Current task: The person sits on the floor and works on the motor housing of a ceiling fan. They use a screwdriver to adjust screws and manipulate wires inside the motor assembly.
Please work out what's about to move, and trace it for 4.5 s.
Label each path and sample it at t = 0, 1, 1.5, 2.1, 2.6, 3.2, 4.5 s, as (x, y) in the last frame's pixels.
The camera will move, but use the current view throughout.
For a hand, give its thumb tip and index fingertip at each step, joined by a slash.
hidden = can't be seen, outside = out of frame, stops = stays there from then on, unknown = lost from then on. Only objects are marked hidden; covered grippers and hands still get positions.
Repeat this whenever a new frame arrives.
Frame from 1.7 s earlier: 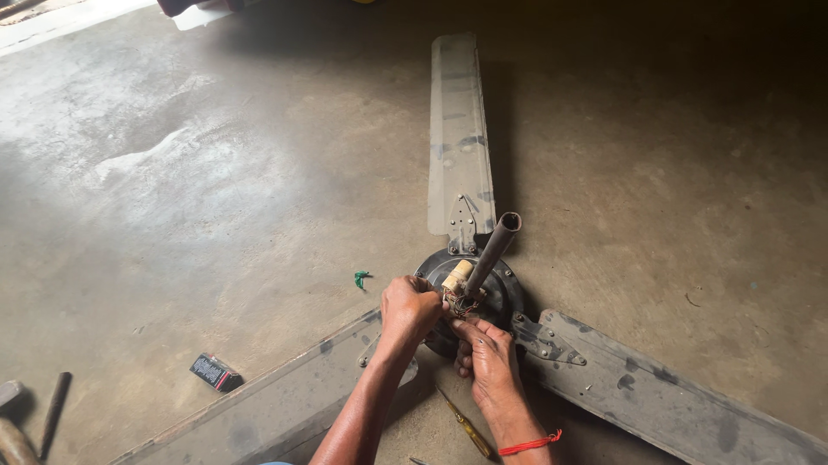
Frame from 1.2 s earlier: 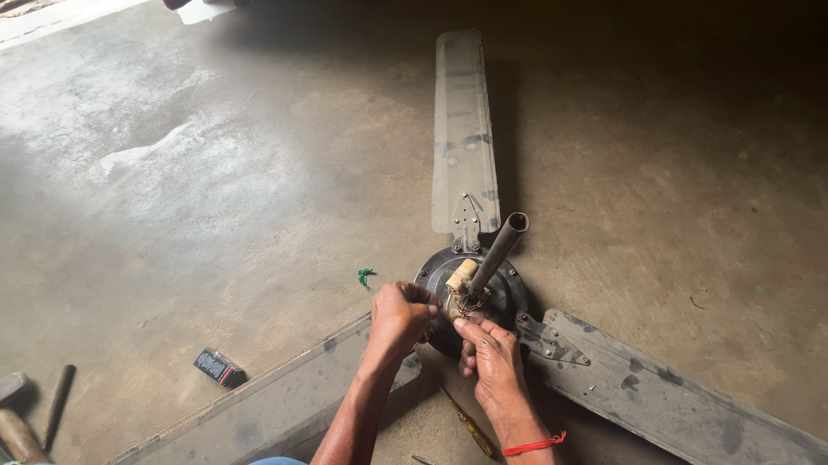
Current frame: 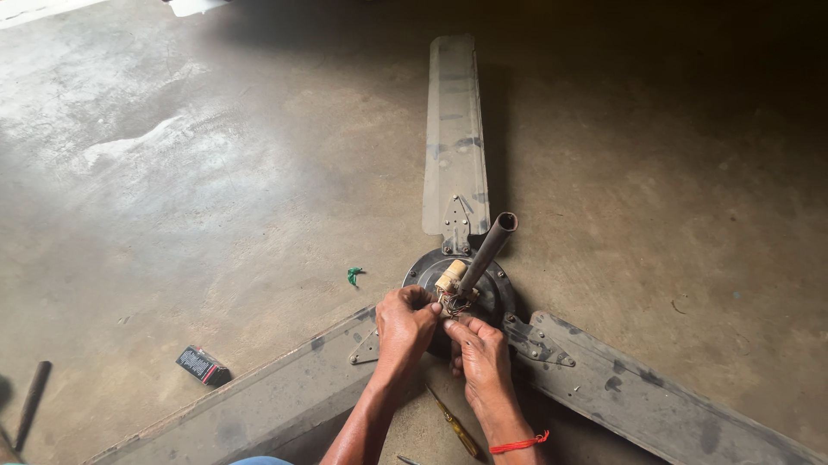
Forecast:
left hand: (435, 304)/(433, 303) (432, 319)/(434, 324) (430, 325)/(434, 328) (429, 330)/(425, 321) (434, 333)/(430, 322) (428, 329)/(428, 329) (443, 338)/(431, 328)

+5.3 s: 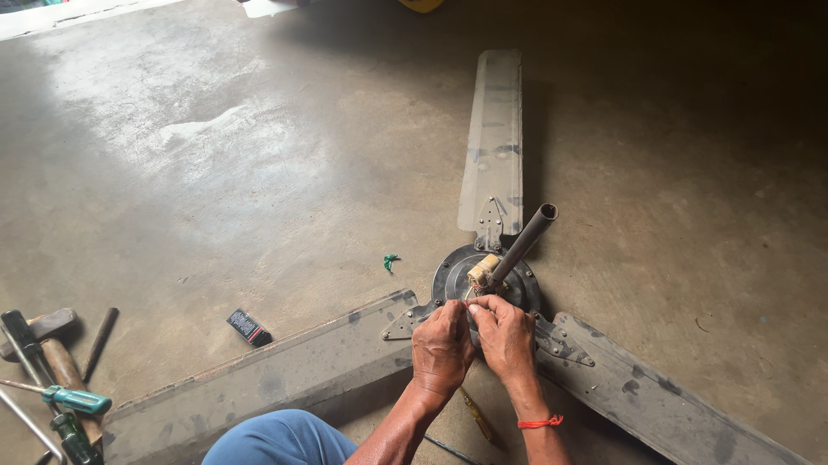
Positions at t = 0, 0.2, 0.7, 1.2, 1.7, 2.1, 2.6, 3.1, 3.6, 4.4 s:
thin fan motor wires: (470, 296) (469, 296) (476, 295) (477, 296) (467, 304) (458, 302) (465, 302) (458, 304) stops
left hand: (464, 319)/(462, 310) (464, 316)/(463, 311) (461, 326)/(467, 300) (463, 324)/(467, 302) (465, 317)/(457, 315) (457, 307)/(458, 317) (454, 333)/(450, 316) (456, 333)/(444, 318) (451, 330)/(445, 318) (452, 320)/(442, 318)
right hand: (475, 303)/(473, 302) (473, 306)/(470, 308) (480, 303)/(471, 306) (482, 302)/(474, 307) (471, 306)/(465, 306) (459, 307)/(456, 309) (466, 302)/(466, 310) (460, 312)/(459, 313) stops

